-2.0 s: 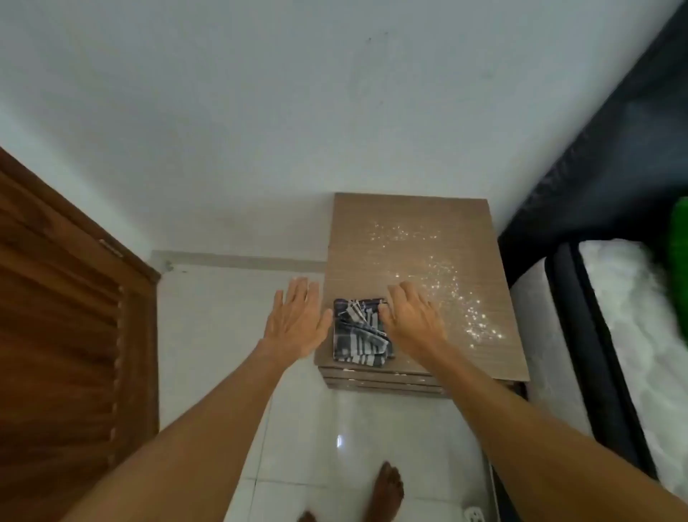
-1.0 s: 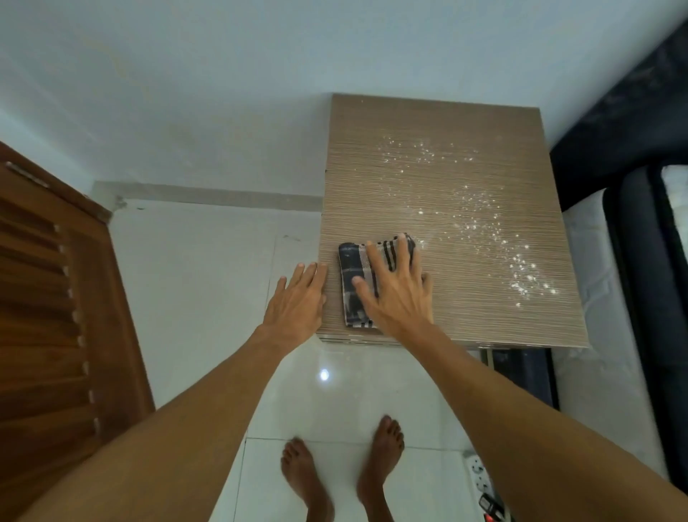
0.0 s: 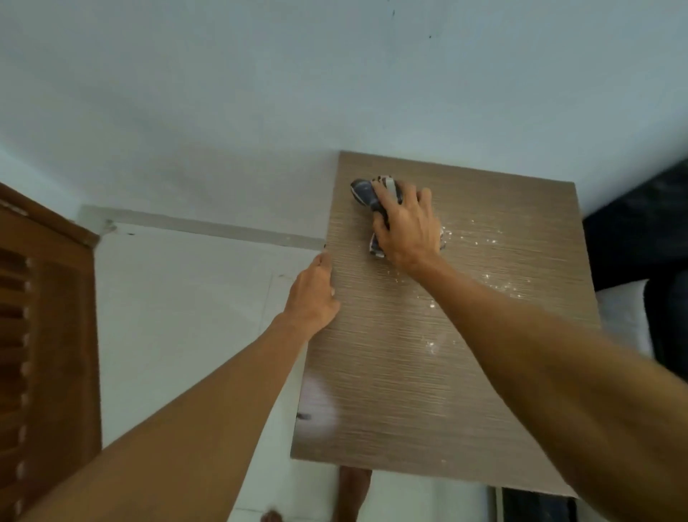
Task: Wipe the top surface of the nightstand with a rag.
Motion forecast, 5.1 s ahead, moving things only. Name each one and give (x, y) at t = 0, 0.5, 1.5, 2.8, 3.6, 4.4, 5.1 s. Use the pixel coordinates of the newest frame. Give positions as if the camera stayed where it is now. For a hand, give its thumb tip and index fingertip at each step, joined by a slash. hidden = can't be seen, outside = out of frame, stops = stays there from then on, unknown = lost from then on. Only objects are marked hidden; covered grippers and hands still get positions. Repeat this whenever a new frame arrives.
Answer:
dark plaid rag: (385, 213) (373, 184) (366, 332) (449, 263) (433, 197) (405, 376) outside
left hand: (328, 289)/(335, 254) (326, 293)/(325, 247) (309, 291)/(321, 296) (372, 308)/(360, 268) (377, 304)/(365, 254) (359, 324)/(366, 277) (373, 349)/(377, 304)
right hand: (380, 214)/(381, 183) (346, 188)/(345, 161) (335, 340)/(352, 287) (430, 274)/(409, 245) (398, 212)/(403, 179) (374, 396)/(384, 346) outside/(361, 505)

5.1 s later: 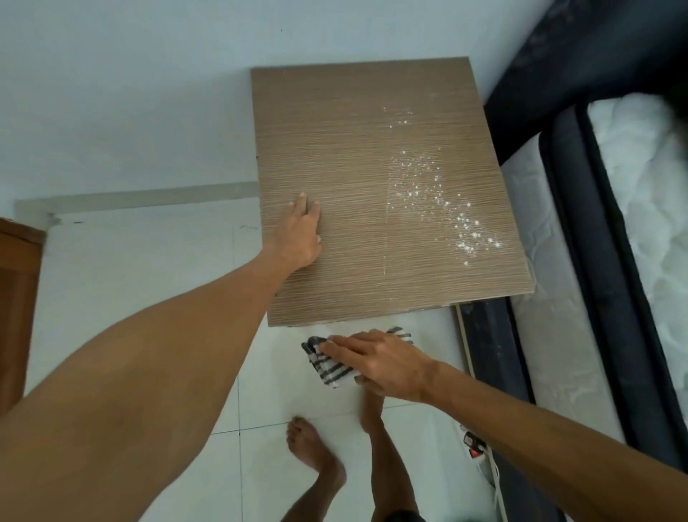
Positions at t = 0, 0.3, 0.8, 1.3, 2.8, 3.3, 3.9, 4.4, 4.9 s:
dark plaid rag: (344, 358) (382, 194) (378, 78) (384, 120) (437, 204) (422, 76) (419, 133) (418, 234) (431, 344)
left hand: (317, 233)/(313, 196) (345, 208)/(336, 173) (355, 185)/(338, 149) (352, 186)/(340, 149) (389, 208)/(379, 170) (399, 186)/(386, 139) (397, 189)/(383, 144) (377, 215)/(376, 174) (402, 226)/(394, 194)
right hand: (361, 380)/(328, 339) (393, 217)/(376, 176) (379, 95)/(371, 59) (369, 136)/(370, 105) (445, 226)/(428, 188) (425, 96)/(415, 65) (409, 150)/(406, 119) (412, 260)/(404, 229) (448, 366)/(417, 335)

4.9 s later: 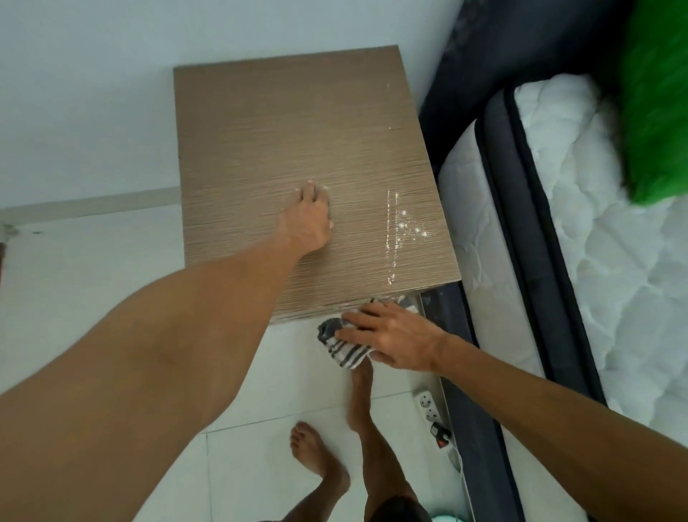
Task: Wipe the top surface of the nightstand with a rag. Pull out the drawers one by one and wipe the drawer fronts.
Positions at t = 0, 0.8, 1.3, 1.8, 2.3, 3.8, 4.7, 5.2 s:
dark plaid rag: (355, 337) (369, 67) (375, 95) (384, 174) (381, 260) (403, 158) (421, 330) (323, 366)
left hand: (328, 221)/(319, 188) (359, 183)/(339, 141) (359, 185)/(340, 140) (355, 210)/(340, 163) (338, 258)/(337, 211) (397, 243)/(377, 193) (363, 304)/(363, 261) (252, 375)/(257, 364)
right hand: (372, 358)/(340, 329) (371, 85)/(360, 65) (361, 108)/(355, 83) (367, 194)/(360, 163) (374, 290)/(366, 255) (397, 182)/(393, 149) (452, 352)/(414, 319) (329, 390)/(323, 356)

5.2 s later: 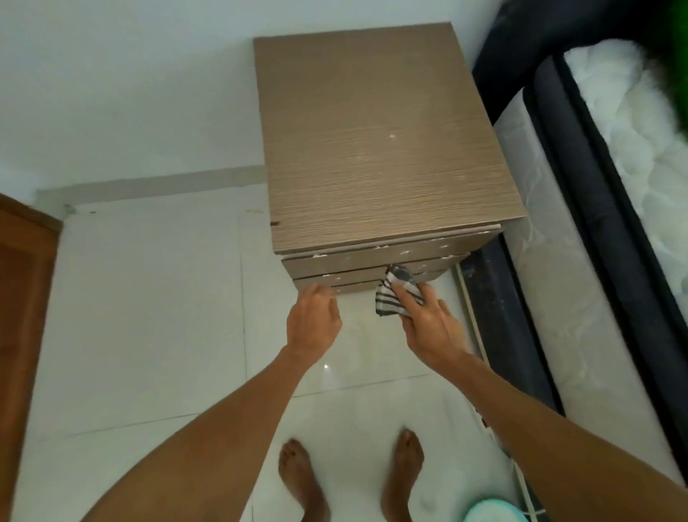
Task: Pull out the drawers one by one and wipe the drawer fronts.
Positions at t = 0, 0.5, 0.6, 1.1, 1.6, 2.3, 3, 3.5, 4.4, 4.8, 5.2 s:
dark plaid rag: (397, 293) (303, 272) (302, 272) (372, 261) (453, 249) (490, 243) (512, 251) (482, 238) (315, 252) (286, 285) (338, 263)
left hand: (330, 298)/(331, 292) (276, 270)/(282, 256) (276, 271)/(283, 257) (291, 273)/(285, 259) (342, 298)/(332, 254) (386, 294)/(381, 245) (320, 282)/(302, 270) (283, 263)/(286, 254) (273, 273)/(290, 260) (278, 273)/(293, 259) (284, 273)/(291, 253)
right hand: (403, 316)/(397, 282) (322, 290)/(302, 261) (323, 291)/(303, 260) (377, 280)/(370, 244) (457, 272)/(456, 232) (489, 266)/(502, 227) (515, 250)/(523, 242) (460, 240)/(491, 243) (296, 271)/(301, 261) (293, 298)/(277, 293) (331, 276)/(324, 271)

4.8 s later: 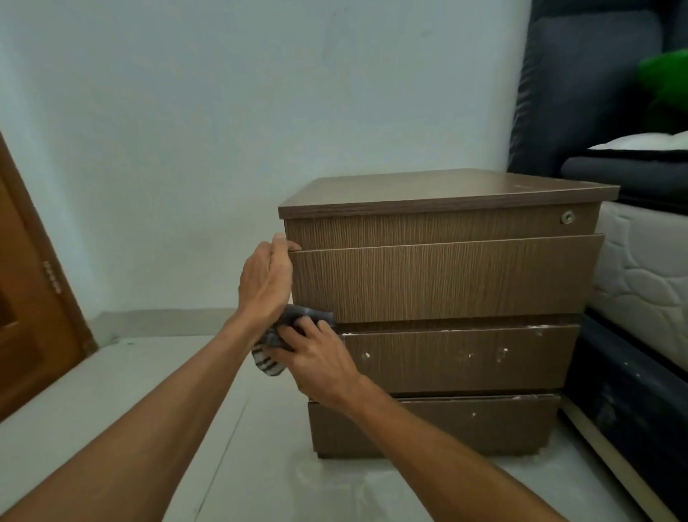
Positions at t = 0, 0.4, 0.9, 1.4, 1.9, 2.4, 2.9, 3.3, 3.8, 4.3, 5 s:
dark plaid rag: (288, 334) (362, 272) (411, 288) (547, 273) (599, 321) (481, 314) (333, 314) (329, 339) (435, 339) (549, 336) (557, 338)
wood-grain drawer: (439, 361) (439, 361) (439, 361) (439, 361) (439, 361) (438, 358) (444, 367) (444, 368) (436, 368) (432, 373) (413, 368)
left hand: (277, 234)/(302, 248) (285, 248)/(302, 245) (380, 270)/(364, 245) (409, 265)/(395, 244) (373, 322)/(361, 296) (303, 348)/(301, 330) (298, 349)/(301, 341) (297, 361)/(299, 341) (307, 348)/(301, 346) (306, 351)/(299, 348) (370, 354)/(369, 338)
right hand: (294, 364)/(272, 342) (353, 311)/(341, 274) (395, 338)/(374, 299) (534, 310)/(542, 263) (581, 337)/(620, 304) (472, 349)/(484, 300) (351, 349)/(334, 305) (329, 368)/(330, 335) (442, 366)/(439, 331) (550, 375)/(542, 327) (552, 343)/(564, 324)

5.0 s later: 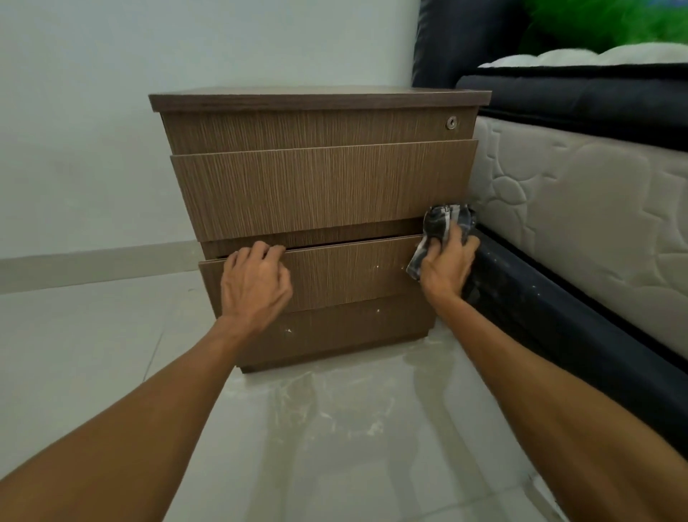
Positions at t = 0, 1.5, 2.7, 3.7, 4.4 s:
dark plaid rag: (441, 235) (330, 283) (414, 282) (355, 351) (304, 321)
wood-grain drawer: (325, 278) (347, 272) (341, 274) (341, 266) (342, 266)
left hand: (279, 263)/(278, 249) (365, 214)/(347, 249) (359, 217)/(343, 243) (292, 324)/(314, 277) (238, 347)/(233, 322)
right hand: (436, 238)/(447, 222) (336, 304)/(321, 273) (410, 276)/(428, 265) (347, 350)/(349, 329) (302, 331)/(303, 313)

